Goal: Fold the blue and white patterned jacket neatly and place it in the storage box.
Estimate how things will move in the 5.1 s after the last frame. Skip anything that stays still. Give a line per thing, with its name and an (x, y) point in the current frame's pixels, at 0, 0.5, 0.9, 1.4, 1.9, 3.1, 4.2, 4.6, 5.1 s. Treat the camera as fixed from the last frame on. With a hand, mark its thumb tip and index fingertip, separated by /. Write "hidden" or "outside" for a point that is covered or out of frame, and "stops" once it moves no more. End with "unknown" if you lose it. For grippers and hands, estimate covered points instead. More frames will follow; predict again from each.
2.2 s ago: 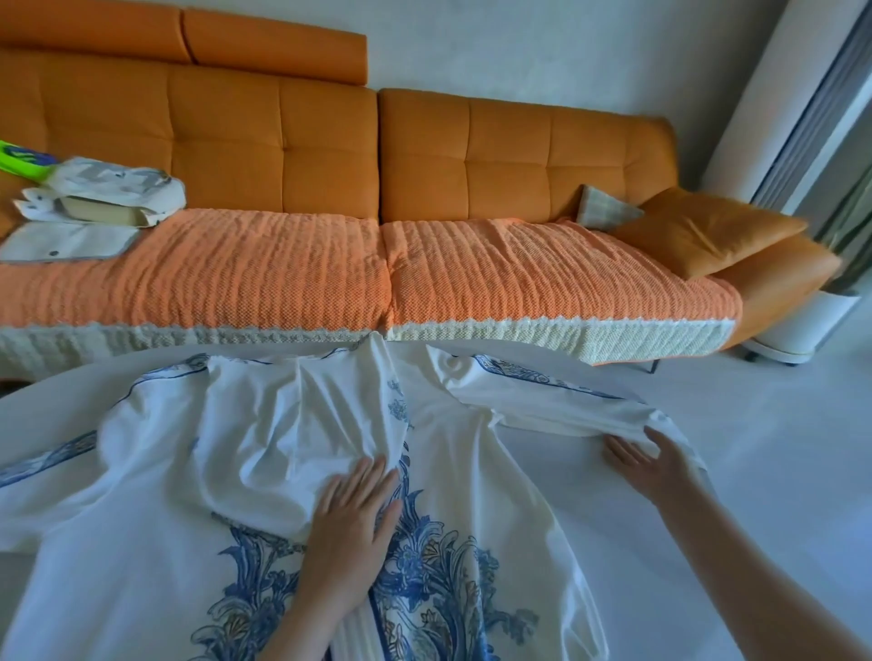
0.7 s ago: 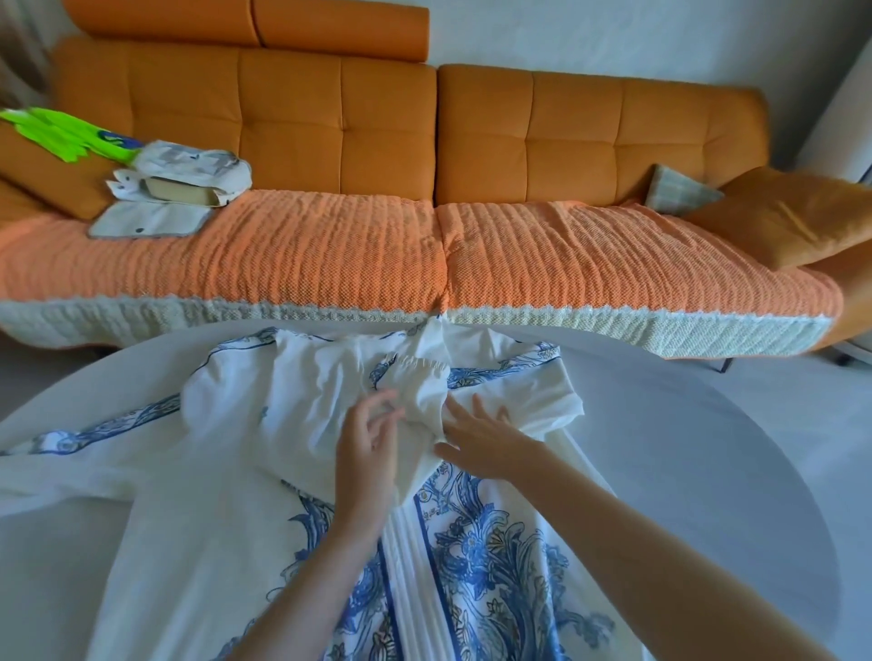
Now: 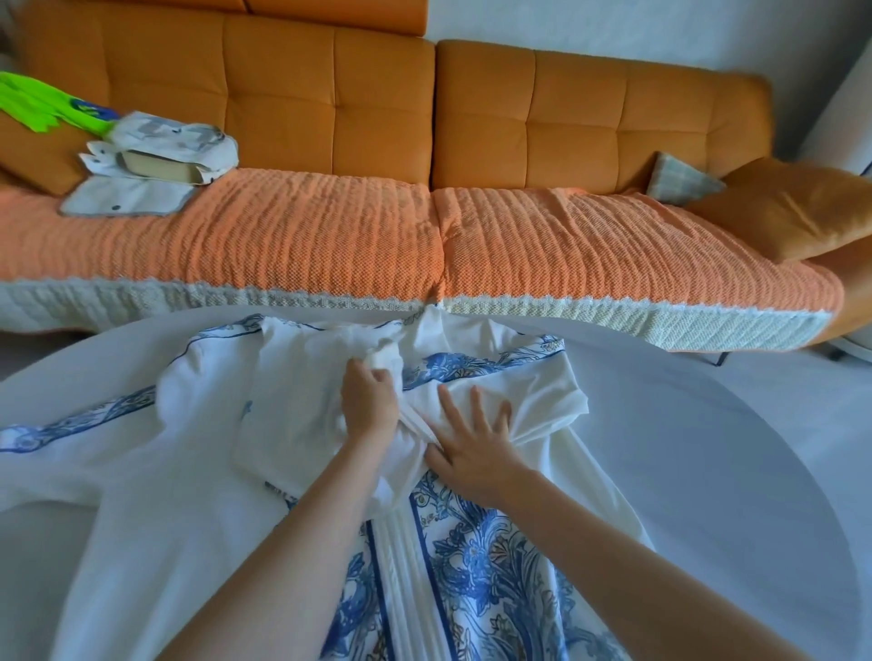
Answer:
blue and white patterned jacket: (402, 538) (399, 537) (398, 536) (396, 532) (388, 541) (356, 497) (370, 498) (377, 496) (380, 496)
left hand: (369, 368)/(363, 367) (291, 345)/(283, 341) (267, 385)/(242, 340) (296, 404)/(290, 371) (64, 434)/(74, 435) outside (302, 419)/(324, 385) (317, 472)/(339, 438) (317, 470)/(297, 452)
right hand: (416, 451)/(407, 406) (506, 417)/(476, 381) (500, 415)/(507, 375) (461, 408)/(473, 375) (308, 432)/(316, 380) (198, 488)/(232, 417) (353, 328)/(354, 314) (283, 383)/(333, 332) (448, 366)/(452, 355)

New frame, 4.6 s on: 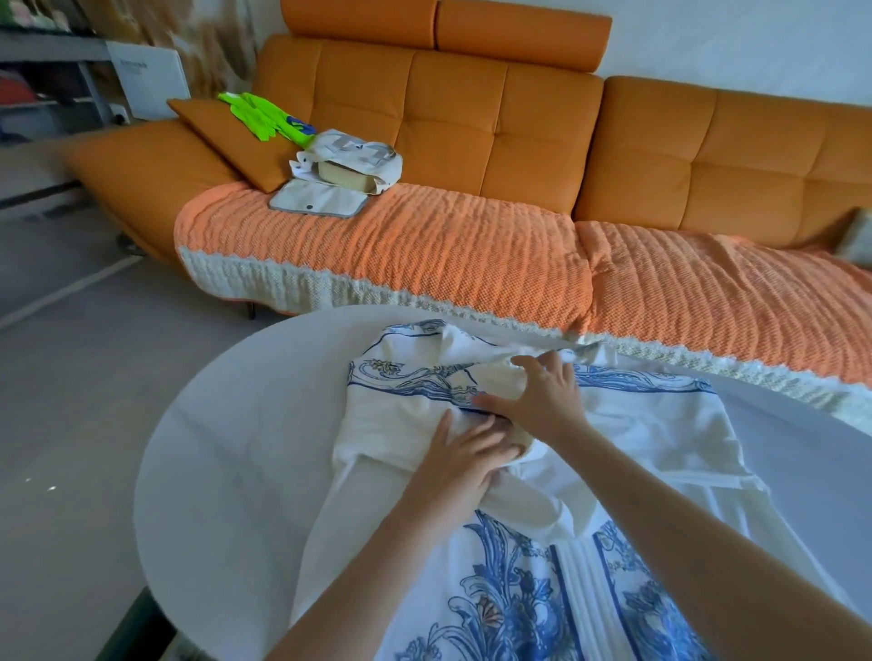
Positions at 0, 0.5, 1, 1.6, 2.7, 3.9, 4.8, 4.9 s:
blue and white patterned jacket: (552, 525) (554, 525) (559, 531) (556, 535) (556, 539) (557, 537) (592, 555) (591, 562)
left hand: (488, 482)/(517, 456) (495, 482)/(485, 460) (407, 380)/(415, 367) (363, 349)/(360, 353) (376, 370)/(369, 341) (364, 363)/(352, 369) (544, 350)/(531, 325) (510, 364)/(511, 340)
right hand: (476, 391)/(518, 352) (633, 409)/(640, 400) (649, 397)/(691, 407) (659, 360)/(662, 365) (650, 393)/(672, 419) (334, 466)/(381, 415) (576, 481)/(574, 442) (580, 472)/(587, 427)

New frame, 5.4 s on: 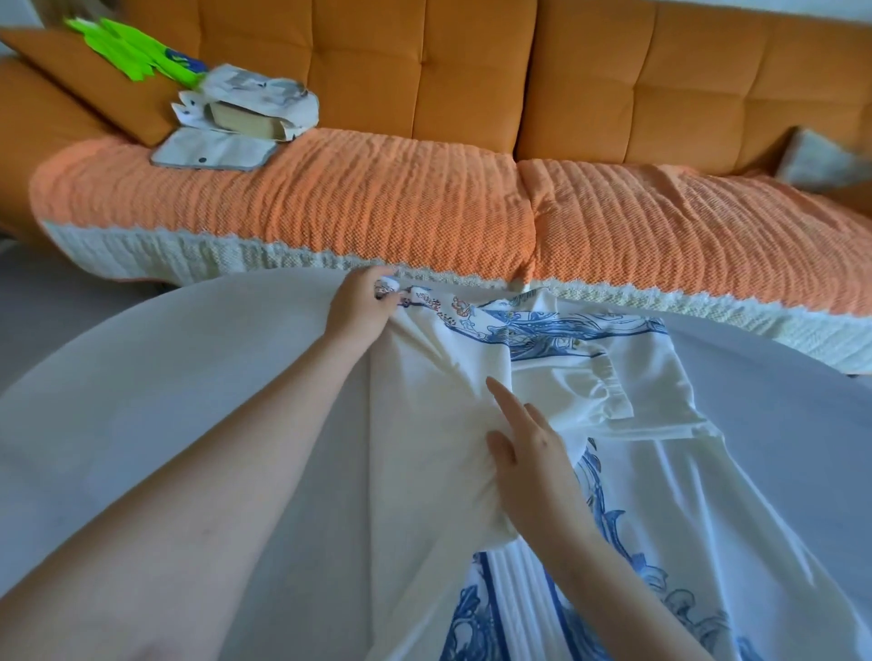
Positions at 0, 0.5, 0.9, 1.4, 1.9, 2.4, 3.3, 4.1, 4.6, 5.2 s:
blue and white patterned jacket: (511, 525) (503, 516) (509, 532) (537, 566) outside outside outside (593, 576) (581, 531) (613, 552)
left hand: (391, 289)/(393, 271) (410, 270)/(410, 264) (461, 365)/(467, 333) (389, 570)/(358, 534) outside outside outside (531, 515)/(502, 430) (596, 505)/(522, 418) (707, 389)/(674, 376)
right hand: (499, 424)/(487, 365) (487, 419)/(475, 380) (494, 454)/(469, 403) (498, 450)/(490, 394) outside outside outside outside (726, 436)/(755, 494) (762, 573)/(782, 575)

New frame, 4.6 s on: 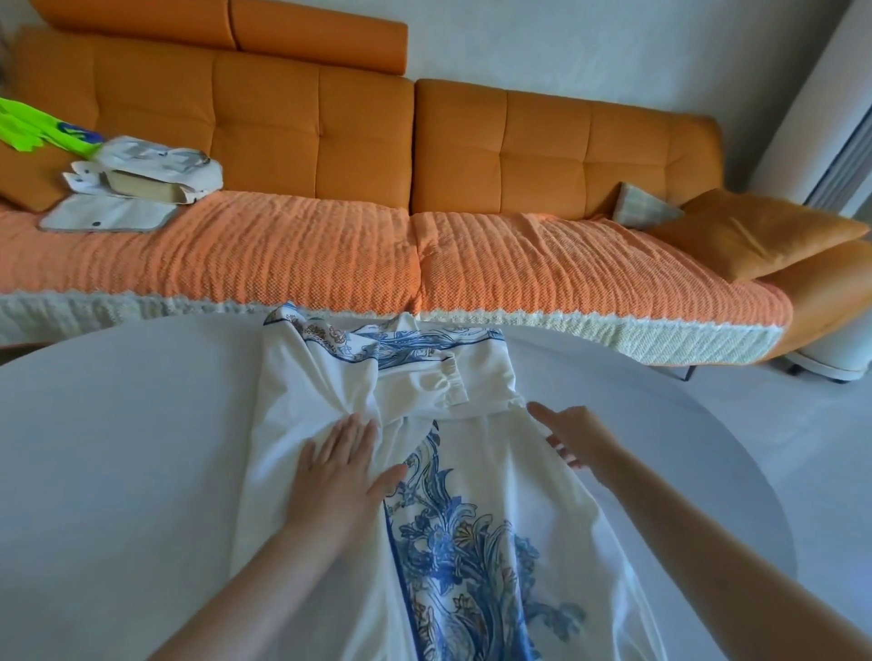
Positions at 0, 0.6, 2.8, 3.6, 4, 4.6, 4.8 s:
blue and white patterned jacket: (422, 491) (450, 505) (383, 503) (382, 471) stops
left hand: (409, 456)/(375, 411) (508, 371)/(491, 366) (380, 322)/(368, 328) (361, 336)/(369, 328) (343, 334)/(362, 320) (396, 355)/(389, 336) (389, 347)/(390, 332)
right hand: (528, 405)/(551, 445) (545, 495)/(561, 495) (437, 600)/(431, 595) (416, 331)/(416, 319) (411, 302)/(426, 321) (402, 348)/(393, 332) (403, 348)/(397, 328)

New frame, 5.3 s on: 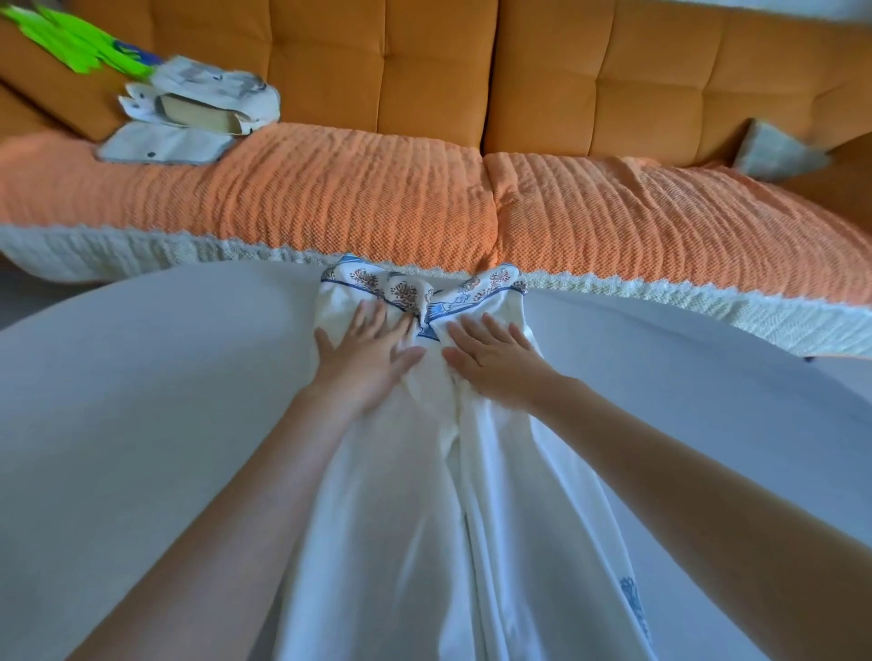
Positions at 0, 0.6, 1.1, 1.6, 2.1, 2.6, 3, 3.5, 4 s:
blue and white patterned jacket: (456, 463) (457, 466) (451, 549) (466, 599) outside (461, 600) (453, 620) (438, 487) (449, 504)
left hand: (422, 347)/(405, 310) (422, 330)/(422, 299) outside outside outside outside outside (294, 505)/(293, 544) (306, 586)/(285, 500)
right hand: (451, 350)/(449, 316) (441, 329)/(435, 288) outside/(501, 608) outside outside outside outside (556, 497)/(572, 526) (623, 561)/(610, 558)

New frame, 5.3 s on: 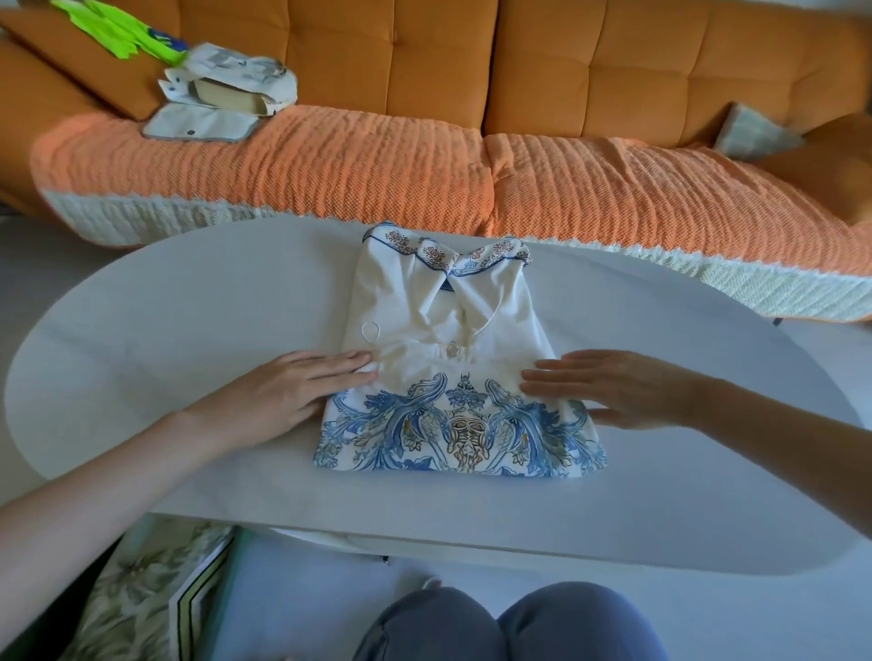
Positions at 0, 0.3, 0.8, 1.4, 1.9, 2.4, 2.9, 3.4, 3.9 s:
blue and white patterned jacket: (456, 361) (452, 354) (443, 278) (439, 323) (436, 345) (441, 348) (441, 348) (431, 358) (355, 385)
left hand: (315, 401)/(372, 371) (319, 368)/(379, 347) (351, 262)/(351, 278) (355, 307)/(332, 332) (368, 309)/(334, 274) (420, 348)/(415, 316) (373, 318)/(337, 334) (349, 340)/(329, 283) (259, 387)/(270, 376)
right hand: (573, 416)/(523, 378) (556, 371)/(520, 368) (529, 268)/(523, 278) (538, 312)/(543, 335) (516, 321)/(540, 279) (465, 351)/(467, 327) (527, 354)/(548, 322) (522, 364)/(508, 320) (423, 380)/(420, 345)

